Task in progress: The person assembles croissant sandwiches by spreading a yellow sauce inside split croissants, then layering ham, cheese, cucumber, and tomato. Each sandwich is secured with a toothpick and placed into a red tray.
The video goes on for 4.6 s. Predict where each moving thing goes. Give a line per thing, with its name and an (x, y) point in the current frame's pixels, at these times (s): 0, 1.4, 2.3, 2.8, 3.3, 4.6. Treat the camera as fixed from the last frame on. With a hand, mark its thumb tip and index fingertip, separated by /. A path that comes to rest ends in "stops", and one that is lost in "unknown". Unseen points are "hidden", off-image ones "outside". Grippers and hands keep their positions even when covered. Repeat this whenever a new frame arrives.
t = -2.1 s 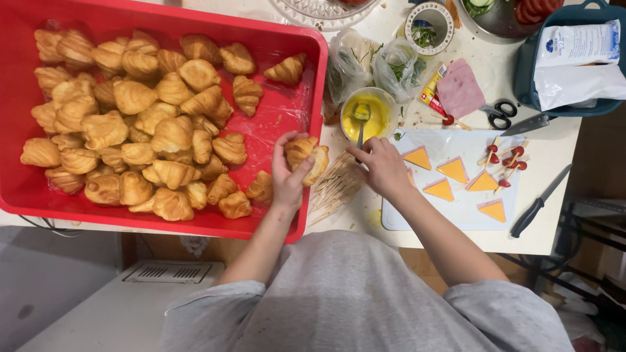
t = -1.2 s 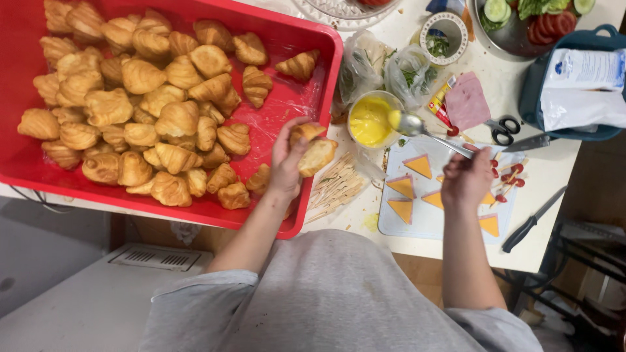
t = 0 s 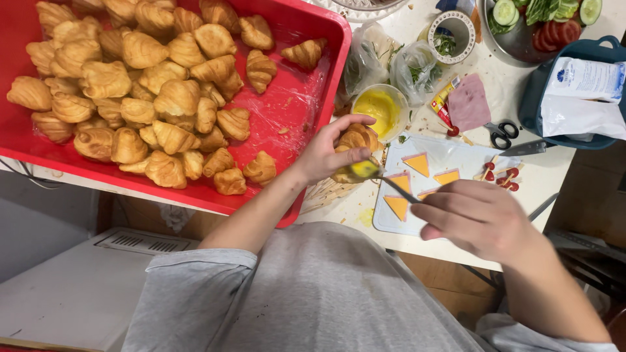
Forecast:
split croissant: (356, 150) (338, 147) (382, 182) (409, 194) (357, 178) (338, 147)
metal spoon: (384, 180) (398, 178) (380, 128) stops
left hand: (367, 154)/(372, 124) (347, 141)/(350, 115) (386, 172)/(385, 153) (417, 189)/(405, 169) (358, 175)/(350, 149) (337, 143)/(336, 121)
right hand: (414, 232)/(415, 208) (442, 221)/(445, 210) (487, 194)/(488, 188) (409, 225)/(425, 200) (406, 149)/(410, 132) (392, 66)/(393, 67)

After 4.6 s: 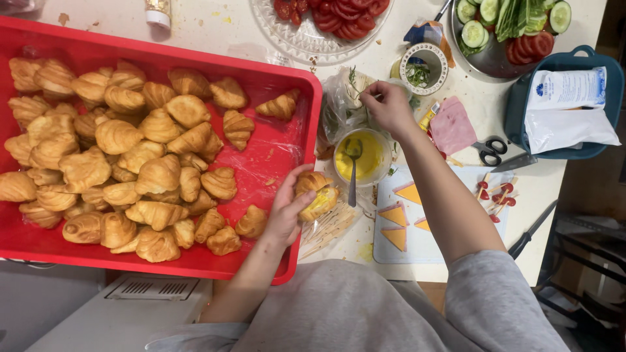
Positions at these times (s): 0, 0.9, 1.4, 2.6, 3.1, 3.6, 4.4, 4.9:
split croissant: (316, 195) (317, 196) (317, 192) (371, 249) (377, 258) (394, 236) (406, 205) (406, 196)
small green herb sprig: hidden hidden (374, 109) (381, 276) (376, 292) (395, 247) (407, 216) (404, 203)
tomato slice: hidden hidden hidden hidden hidden hidden (531, 48) (570, 42)
left hand: (314, 193)/(312, 167) (313, 195)/(311, 168) (315, 190)/(312, 164) (375, 250)/(379, 213) (385, 268)/(385, 222) (400, 242)/(394, 202) (409, 209)/(400, 178) (408, 194)/(400, 168)
right hand: (363, 97)/(364, 97) (365, 108)/(358, 94) (372, 105)/(372, 106) (392, 283)/(396, 283) (391, 301)/(386, 295) (475, 268)/(471, 259) (527, 54)/(544, 45) (575, 44)/(573, 34)

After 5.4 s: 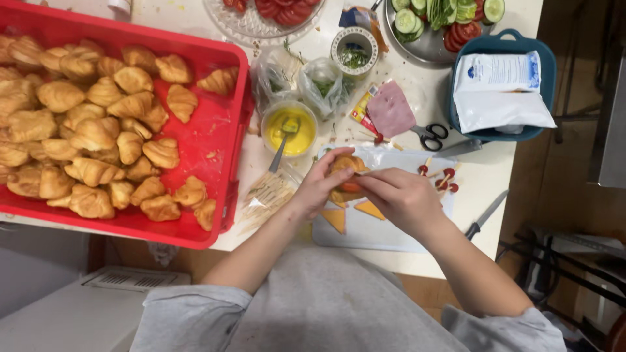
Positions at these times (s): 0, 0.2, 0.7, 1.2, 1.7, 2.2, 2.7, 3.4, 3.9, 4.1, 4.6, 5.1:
split croissant: (346, 178) (343, 181) (333, 164) (326, 156) (323, 153) (345, 170) (333, 211) (338, 221) (341, 222) (342, 224) (340, 238) (337, 237)
tomato slice: (351, 185) (342, 193) (338, 177) (329, 168) (324, 161) (341, 186) hidden hidden hidden hidden (342, 256) (337, 244)
cucumber slice: hidden hidden hidden hidden (443, 16) (362, 181) (331, 235) (337, 241) (346, 239) (336, 243) (339, 248) (337, 240)
left hand: (351, 170)/(354, 151) (350, 173)/(352, 152) (337, 166)/(335, 138) (328, 157)/(327, 133) (321, 148)/(324, 130) (347, 163)/(352, 136) (335, 208)/(346, 175) (348, 224)/(351, 182) (350, 226)/(352, 181) (347, 227)/(353, 183) (342, 234)/(365, 191) (304, 229)/(337, 196)
right hand: (364, 191)/(361, 181) (354, 203)/(348, 189) (403, 140)/(406, 126) (449, 6)/(452, 9) (455, 23)/(459, 21) (384, 196)/(382, 185) (353, 248)/(347, 241) (338, 256)/(348, 238) (344, 249)/(355, 237) (344, 254)/(349, 248) (342, 274)/(355, 250) (335, 254)/(347, 238)

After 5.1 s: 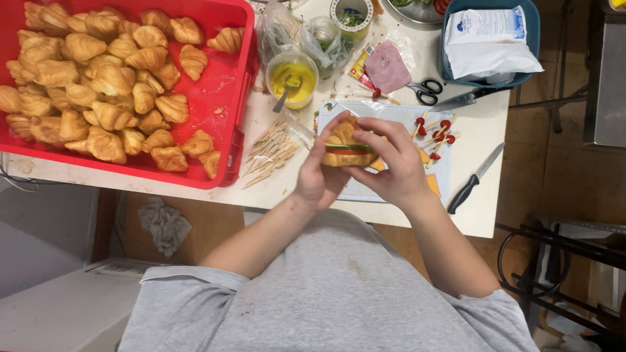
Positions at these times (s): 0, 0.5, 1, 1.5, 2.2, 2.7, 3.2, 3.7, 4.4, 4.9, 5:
split croissant: (347, 145) (351, 149) (351, 145) (319, 144) (330, 144) (353, 141) (358, 143) (359, 141) (360, 151) (349, 153) (342, 155)
tomato slice: (347, 153) (351, 165) (345, 160) (314, 153) (327, 152) (350, 151) (356, 153) (354, 154) (350, 156) hidden hidden
cucumber slice: (347, 148) (353, 156) (347, 153) (319, 146) (330, 145) (355, 144) (358, 147) hidden hidden hidden hidden
ham and cheese triangle: (378, 164) (378, 164) (378, 164) (378, 164) (379, 178) (391, 147) (366, 131) (364, 137) (365, 152) (349, 159) (341, 161)
left hand: (316, 135)/(346, 114) (338, 146)/(355, 116) (331, 132)/(355, 117) (301, 129)/(318, 119) (311, 131)/(327, 118) (336, 128)/(351, 115) (332, 122)/(359, 116) (350, 134)/(359, 115) (321, 124)/(367, 127) (337, 140)/(352, 133) (330, 145)/(341, 138)
right hand: (346, 166)/(356, 132) (363, 151)/(366, 128) (370, 151)/(376, 132) (377, 169)/(385, 160) (385, 173)/(383, 168) (402, 162)/(403, 151) (376, 141)/(378, 132) (370, 160)/(371, 150) (362, 178)/(363, 132) (342, 178)/(355, 133) (341, 189)/(353, 137)

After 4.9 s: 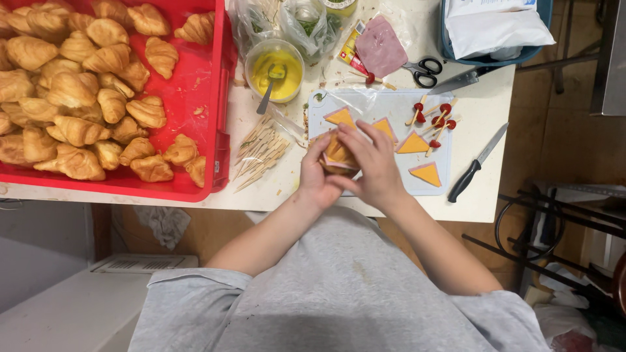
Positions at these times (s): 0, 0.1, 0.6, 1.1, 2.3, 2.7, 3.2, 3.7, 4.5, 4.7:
split croissant: (338, 153) (331, 153) (285, 148) (282, 132) (276, 125) (277, 126) (286, 121) (348, 157) (377, 188) (377, 189)
ham and cheese triangle: (337, 165) (328, 165) (264, 142) (244, 101) (236, 90) (236, 88) (253, 95) (337, 168) (391, 223) (394, 224)
parsley sprig: hidden hidden hidden hidden hidden (306, 52) (356, 60) (358, 159) (390, 189) (394, 188)
left hand: (326, 136)/(342, 127) (318, 141)/(330, 131) (271, 141)/(285, 128) (269, 125)/(287, 117) (263, 119)/(282, 111) (263, 119)/(281, 109) (272, 114)/(288, 103) (339, 152)/(356, 131) (376, 181)/(379, 165) (382, 189)/(379, 165)
right hand: (332, 180)/(343, 135) (331, 192)/(343, 137) (338, 44)/(333, 36) (321, 48)/(321, 44) (321, 46)/(322, 45) (308, 52)/(313, 57) (358, 61)/(351, 58) (367, 161)/(366, 157) (396, 190)/(401, 187) (395, 191)/(400, 189)

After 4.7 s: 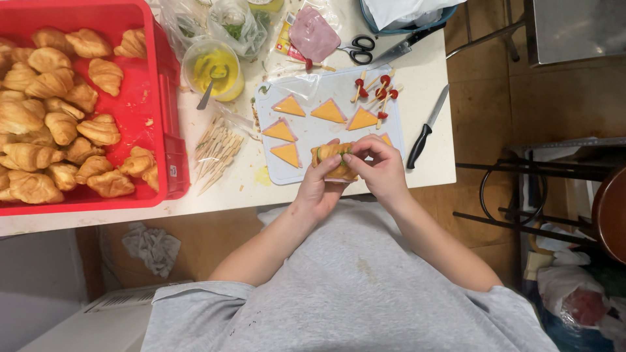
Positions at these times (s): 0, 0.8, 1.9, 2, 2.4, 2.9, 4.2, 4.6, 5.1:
split croissant: (334, 161) (313, 145) (330, 139) (330, 140) (328, 140) (330, 139) (341, 139) (336, 133) (286, 180)
ham and cheese triangle: (336, 179) (316, 163) hidden hidden hidden hidden (340, 158) (334, 152) (289, 198)
parsley sprig: (345, 154) (322, 144) (346, 141) (346, 142) (343, 142) (345, 143) (344, 139) (337, 133) (291, 177)
toothpick with cherry tomato: (381, 115) (383, 123) (376, 116) (376, 116) (373, 114) (366, 115) (350, 121) (340, 117) (281, 173)
left hand: (336, 158)/(334, 140) (316, 144)/(311, 130) (338, 140)/(331, 121) (339, 141)/(331, 121) (337, 141)/(330, 122) (338, 141)/(331, 123) (312, 117)/(340, 119) (304, 113)/(334, 113) (259, 171)/(273, 163)
right hand: (347, 158)/(352, 154) (382, 130)/(389, 129) (385, 118)/(387, 116) (385, 117)/(387, 117) (382, 117)/(386, 116) (374, 117)/(375, 114) (354, 122)/(359, 118) (347, 118)/(355, 111) (288, 164)/(289, 159)

